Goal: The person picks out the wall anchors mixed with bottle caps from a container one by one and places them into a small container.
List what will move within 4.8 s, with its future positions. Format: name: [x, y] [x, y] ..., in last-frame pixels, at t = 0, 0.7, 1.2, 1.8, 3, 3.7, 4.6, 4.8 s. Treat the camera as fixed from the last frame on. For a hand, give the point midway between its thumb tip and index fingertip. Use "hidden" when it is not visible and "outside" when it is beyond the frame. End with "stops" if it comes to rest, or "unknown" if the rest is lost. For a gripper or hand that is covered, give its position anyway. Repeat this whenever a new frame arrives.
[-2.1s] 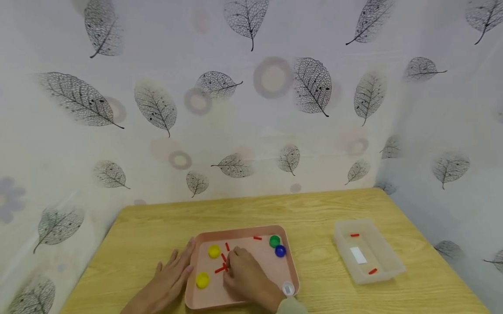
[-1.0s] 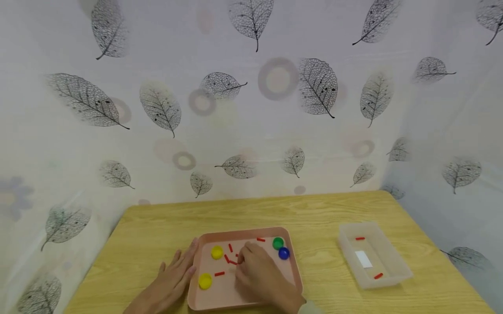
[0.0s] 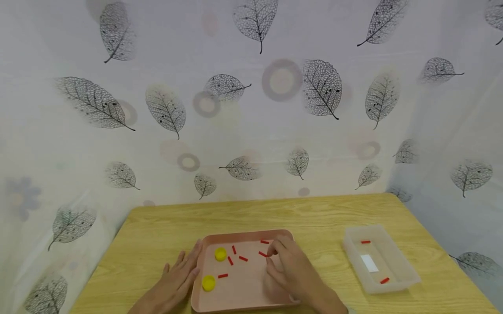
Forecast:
red wall anchor: [263, 254] [276, 252] [288, 251] [305, 254] [367, 247] hidden hidden hidden
right hand: [269, 259] [281, 258] [293, 256] [310, 260] [371, 255] [373, 256] [330, 252] [320, 252]

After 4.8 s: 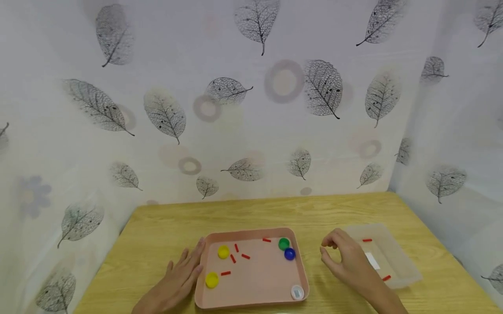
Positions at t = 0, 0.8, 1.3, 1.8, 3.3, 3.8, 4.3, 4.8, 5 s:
red wall anchor: [226, 273] [226, 273] [226, 273] [226, 273] [226, 273] [226, 274] [227, 270] [239, 266] [246, 264]
right hand: [322, 250] [283, 256] [266, 260] [245, 268] [228, 276] [229, 277] [230, 274] [242, 271] [249, 268]

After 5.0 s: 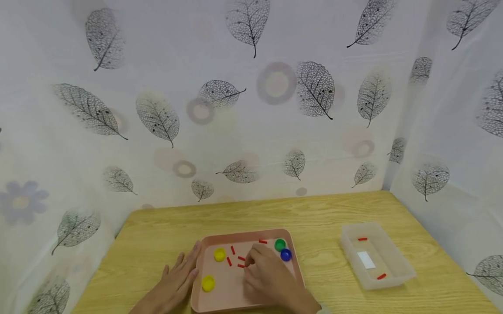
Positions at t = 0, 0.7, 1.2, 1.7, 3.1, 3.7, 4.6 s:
red wall anchor: [241, 266] [265, 264] [283, 257] [304, 242] [363, 225] [372, 224] [356, 244]
right hand: [245, 270] [270, 268] [288, 263] [307, 247] [369, 231] [378, 231] [360, 234]

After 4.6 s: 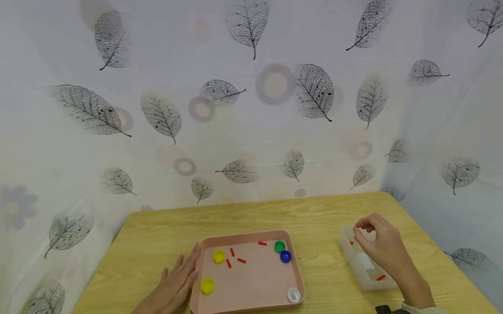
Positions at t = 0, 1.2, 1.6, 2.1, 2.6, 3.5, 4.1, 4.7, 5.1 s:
right hand: [356, 230] [311, 243] [292, 246] [274, 250] [261, 257] [248, 264] stops

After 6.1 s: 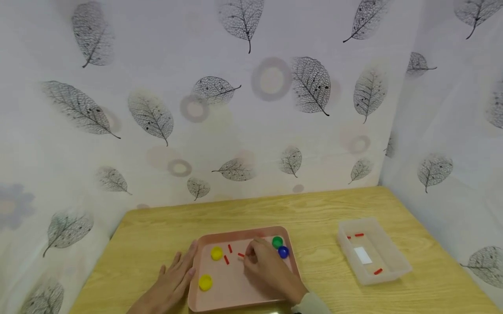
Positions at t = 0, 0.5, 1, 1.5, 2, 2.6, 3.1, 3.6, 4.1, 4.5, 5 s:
red wall anchor: [241, 255] [253, 253] [267, 250] [279, 246] [294, 240] [318, 227] [331, 224] [346, 220] [352, 224] [354, 226] [359, 242]
right hand: [245, 259] [258, 257] [272, 255] [284, 251] [298, 245] [323, 233] [335, 230] [351, 226] [358, 230] [361, 232] [363, 234]

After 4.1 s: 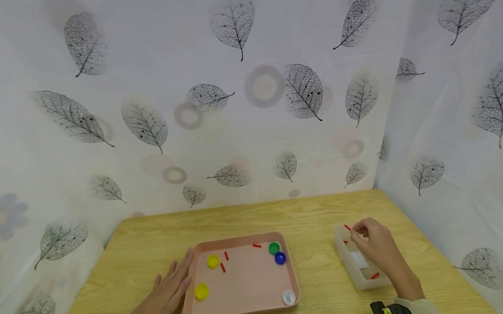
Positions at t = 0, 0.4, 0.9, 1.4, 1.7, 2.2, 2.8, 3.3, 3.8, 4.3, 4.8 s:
red wall anchor: [347, 228] [349, 229] [354, 245] hidden hidden hidden hidden hidden hidden hidden hidden
left hand: [191, 262] [192, 264] [193, 272] stops
right hand: [353, 233] [356, 236] [359, 237] [357, 236] [349, 234] [332, 234] [313, 244] [287, 252] [267, 257] [261, 256] [261, 258]

